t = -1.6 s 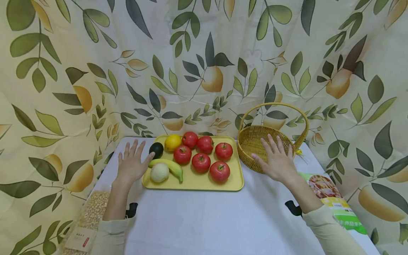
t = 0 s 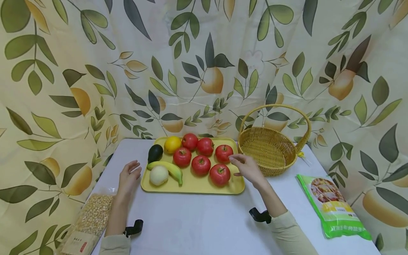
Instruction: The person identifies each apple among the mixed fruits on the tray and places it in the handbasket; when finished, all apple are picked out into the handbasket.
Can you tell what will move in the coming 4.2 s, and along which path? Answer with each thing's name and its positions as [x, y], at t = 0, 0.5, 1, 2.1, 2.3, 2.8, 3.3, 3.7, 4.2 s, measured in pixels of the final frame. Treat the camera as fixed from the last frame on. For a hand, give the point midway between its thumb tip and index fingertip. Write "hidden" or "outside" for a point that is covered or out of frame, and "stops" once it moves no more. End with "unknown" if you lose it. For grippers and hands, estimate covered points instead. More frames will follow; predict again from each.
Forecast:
red apple: [220, 174] [220, 174] [219, 175] [220, 173] [223, 169] [231, 162] [241, 152] [247, 145] [250, 139]
left hand: [146, 164] [149, 168] [149, 175] stops
right hand: [237, 158] [232, 163] [231, 167] [232, 165] [235, 161] [242, 153] [253, 145] [259, 138] [263, 132]

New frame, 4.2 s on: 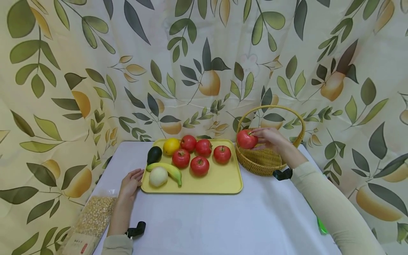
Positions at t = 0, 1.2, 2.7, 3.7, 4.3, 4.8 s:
right hand: [259, 133] [262, 134] [266, 136] [259, 132] [240, 136] [224, 144]

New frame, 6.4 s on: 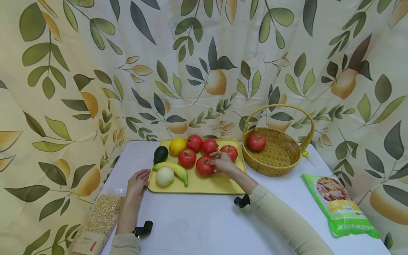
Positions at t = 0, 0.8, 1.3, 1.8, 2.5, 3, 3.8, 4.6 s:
red apple: [205, 166] [212, 159] [219, 152] [227, 148] [241, 142] [251, 142] [257, 149] [254, 149]
right hand: [215, 159] [223, 151] [230, 145] [239, 140] [252, 135] [262, 135] [268, 144] [267, 143]

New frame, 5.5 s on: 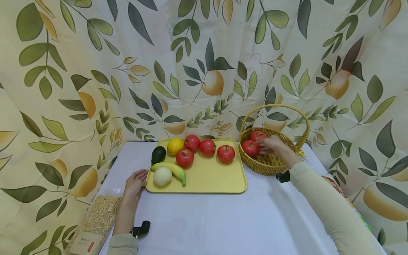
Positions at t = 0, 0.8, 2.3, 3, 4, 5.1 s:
red apple: [226, 154] [226, 154] [224, 155] [218, 160] [222, 160] [245, 151]
right hand: [265, 142] [259, 136] [234, 146] [226, 156] [232, 155] [255, 145]

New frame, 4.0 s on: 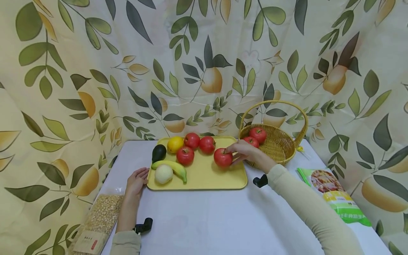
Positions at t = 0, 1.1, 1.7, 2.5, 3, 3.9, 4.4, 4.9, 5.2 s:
red apple: [222, 157] [245, 147] [257, 147] [261, 151] [257, 152] stops
right hand: [232, 152] [254, 141] [267, 141] [269, 146] [266, 147] [266, 141] [264, 136] [255, 135] [248, 135]

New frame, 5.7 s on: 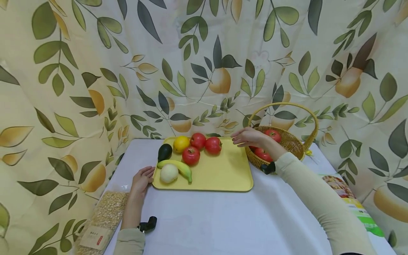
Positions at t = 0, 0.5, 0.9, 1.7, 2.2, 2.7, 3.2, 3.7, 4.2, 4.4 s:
right hand: [240, 138] [231, 138] [229, 138] [226, 140] [223, 146] [222, 145] [219, 142] [221, 144] [226, 143] [228, 142]

